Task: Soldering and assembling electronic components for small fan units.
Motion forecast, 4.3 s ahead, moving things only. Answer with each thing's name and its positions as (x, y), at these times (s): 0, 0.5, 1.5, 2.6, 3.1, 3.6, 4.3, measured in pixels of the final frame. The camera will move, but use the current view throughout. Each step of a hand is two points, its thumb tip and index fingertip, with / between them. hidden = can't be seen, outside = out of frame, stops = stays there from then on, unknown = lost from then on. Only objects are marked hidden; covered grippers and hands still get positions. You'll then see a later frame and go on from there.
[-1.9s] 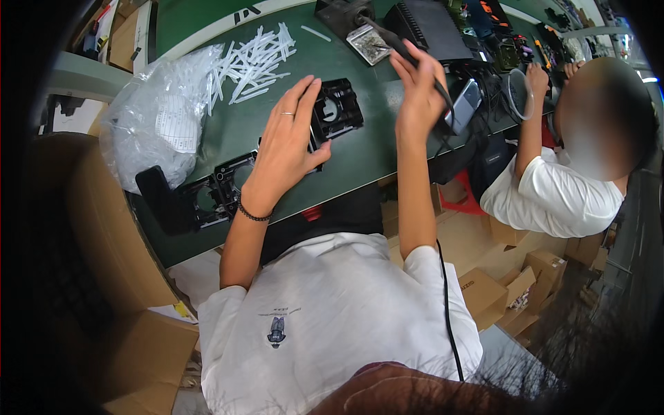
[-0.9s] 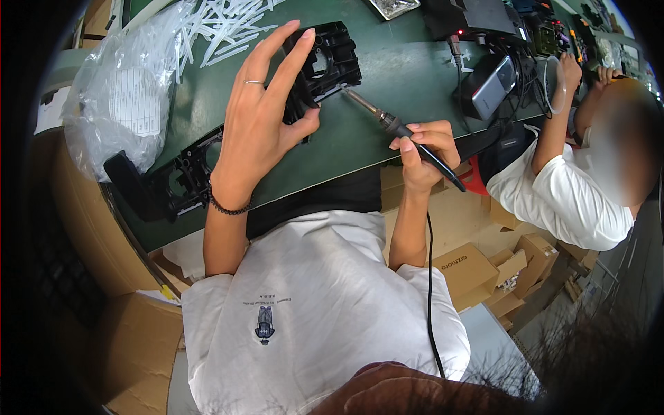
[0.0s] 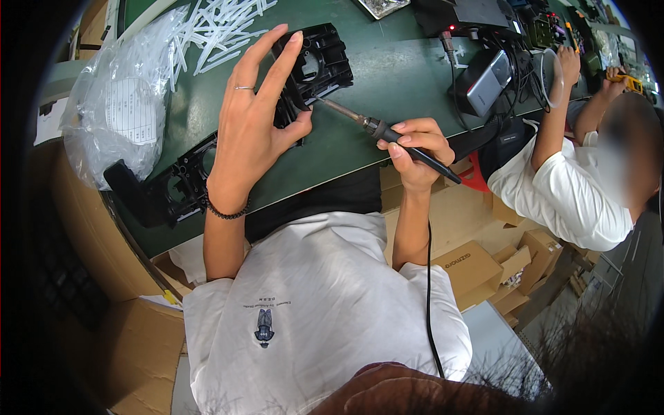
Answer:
soldering iron: (388, 134) (388, 132) (402, 108) (353, 125) (348, 134) (342, 139) (383, 104)
black plastic fan housing: hidden hidden (266, 122) hidden (253, 85) hidden hidden
right hand: (387, 145)/(399, 137) (388, 143)/(401, 134) (403, 120)/(420, 113) (346, 136)/(361, 128) (344, 144)/(358, 136) (338, 149)/(349, 141) (388, 117)/(399, 112)

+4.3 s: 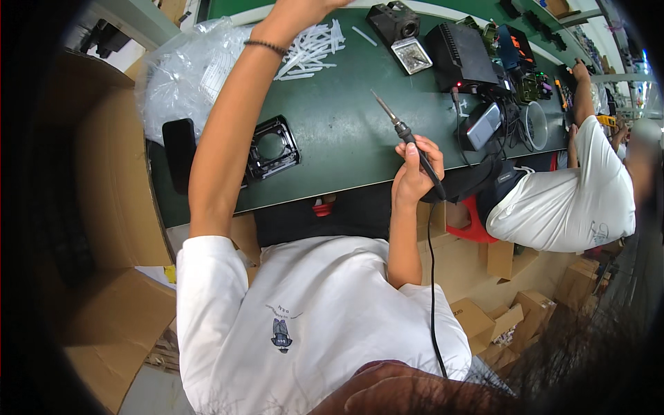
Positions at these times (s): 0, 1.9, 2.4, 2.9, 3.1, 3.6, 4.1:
soldering iron: (406, 135) (353, 162) (345, 167) (345, 167) (358, 159) (378, 140) (368, 150)
black plastic fan housing: (271, 146) (278, 132) (279, 131) (279, 130) (280, 129) hidden hidden
left hand: outside (276, 160)/(273, 100) unknown
right hand: (408, 146)/(417, 142) (351, 169)/(360, 163) (348, 176)/(352, 167) (348, 175)/(352, 167) (365, 167)/(370, 159) (383, 149)/(389, 144) (373, 155)/(382, 150)

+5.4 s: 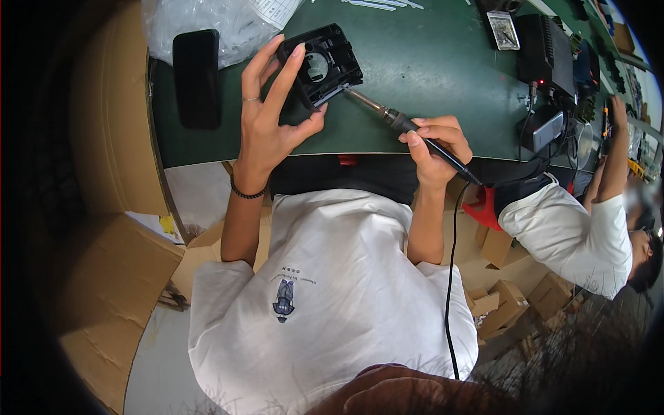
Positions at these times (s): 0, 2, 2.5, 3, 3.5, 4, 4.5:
soldering iron: (407, 126) (433, 113) (515, 109) (528, 30) hidden hidden hidden
black plastic fan housing: (321, 67) (317, 62) outside stops
left hand: (316, 102)/(304, 45) (317, 99)/(302, 39) outside (245, 121)/(226, 86) unknown
right hand: (407, 132)/(420, 129) (449, 137)/(452, 122) (516, 135)/(519, 130) (541, 44)/(527, 28) (400, 89)/(420, 54) (392, 100)/(420, 63) (389, 103)/(417, 65)

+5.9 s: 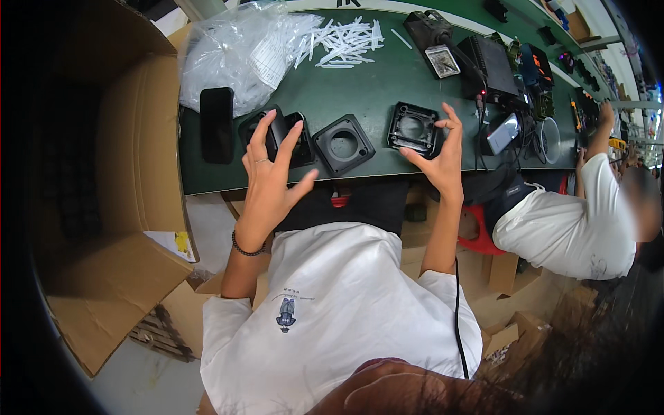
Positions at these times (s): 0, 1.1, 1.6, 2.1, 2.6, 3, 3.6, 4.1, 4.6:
black plastic fan housing: (261, 131) (257, 147) (270, 134) stops
black plastic fan housing: (294, 140) (317, 126) stops
black plastic fan housing: (343, 145) (365, 126) (365, 126) (381, 110) (374, 126) (369, 121) stops
black plastic fan housing: (415, 129) (412, 124) (412, 124) (429, 135) (435, 125) (408, 126) (417, 123) stops
thin white plastic strip: (400, 38) (400, 38) (400, 38) (400, 38) (400, 38) (400, 38) (386, 56) (325, 109) (289, 162)
left hand: (303, 169)/(301, 124) (271, 171)/(248, 140) (296, 159)/(294, 126) (365, 147)/(371, 113) (341, 128)/(356, 129) (296, 155)/(294, 116) (281, 177)/(276, 141) (283, 178)/(265, 141) (277, 170)/(278, 144)
right hand: (403, 147)/(440, 121) (366, 104)/(362, 93) (377, 153)/(380, 116) (420, 142)/(433, 124) (432, 142)/(426, 131) (417, 132)/(416, 123) (396, 57)/(397, 50) (344, 122)/(337, 106) (307, 176)/(292, 164)

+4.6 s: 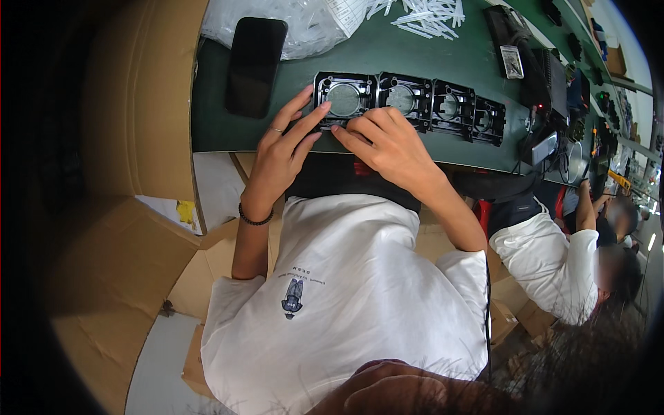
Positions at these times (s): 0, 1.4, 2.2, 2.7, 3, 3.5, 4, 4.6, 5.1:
black plastic fan housing: (344, 100) (341, 100) (327, 93) stops
black plastic fan housing: (404, 100) (404, 100) (404, 100) (404, 100) (404, 100) (410, 104) (407, 102) (408, 101) (389, 102)
thin white plastic strip: hidden hidden (416, 56) (435, 125) (403, 129) (391, 129) (390, 129) (394, 126) (382, 125)
left hand: (317, 133)/(329, 104) (304, 133)/(317, 105) (376, 130)/(396, 74) (396, 140)/(410, 104) (384, 132)/(387, 123) (362, 126)/(396, 80) (361, 127)/(396, 81) (363, 126)/(397, 81) (349, 125)/(379, 74)
right hand: (355, 147)/(340, 131) (376, 125)/(367, 108) (426, 66)/(423, 49) (420, 129)/(426, 123) (414, 140)/(418, 130) (405, 146)/(393, 130) (404, 145)/(390, 130) (411, 148)/(408, 131) (424, 30)/(422, 18)

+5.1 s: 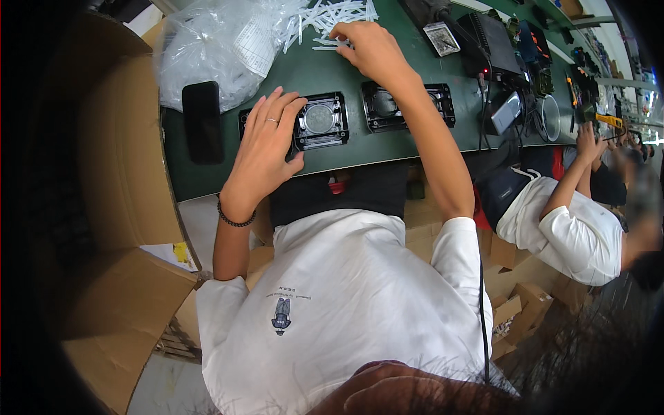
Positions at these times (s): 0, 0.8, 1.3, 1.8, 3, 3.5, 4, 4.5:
black plastic fan housing: (436, 106) (436, 106) (436, 106) (436, 106) (436, 106) (436, 106) (425, 105) (420, 108)
thin white plastic strip: (332, 43) (394, 124) (394, 119) (383, 130) (377, 131) (371, 135) hidden hidden
thin white plastic strip: hidden hidden hidden hidden hidden (370, 40) (451, 107) (431, 131)
left hand: (297, 150)/(304, 97) (373, 125)/(376, 117) (373, 134)/(382, 86) (361, 133)/(377, 83) (350, 138)/(366, 88) (359, 139)/(371, 78) (400, 127)/(423, 83) (406, 132)/(418, 110)
right hand: (342, 41)/(337, 31) (382, 127)/(386, 116) (397, 130)/(402, 114) (397, 143)/(384, 130) (392, 101)/(384, 90) (383, 48)/(383, 40) (444, 113)/(455, 95) (427, 133)/(438, 121)

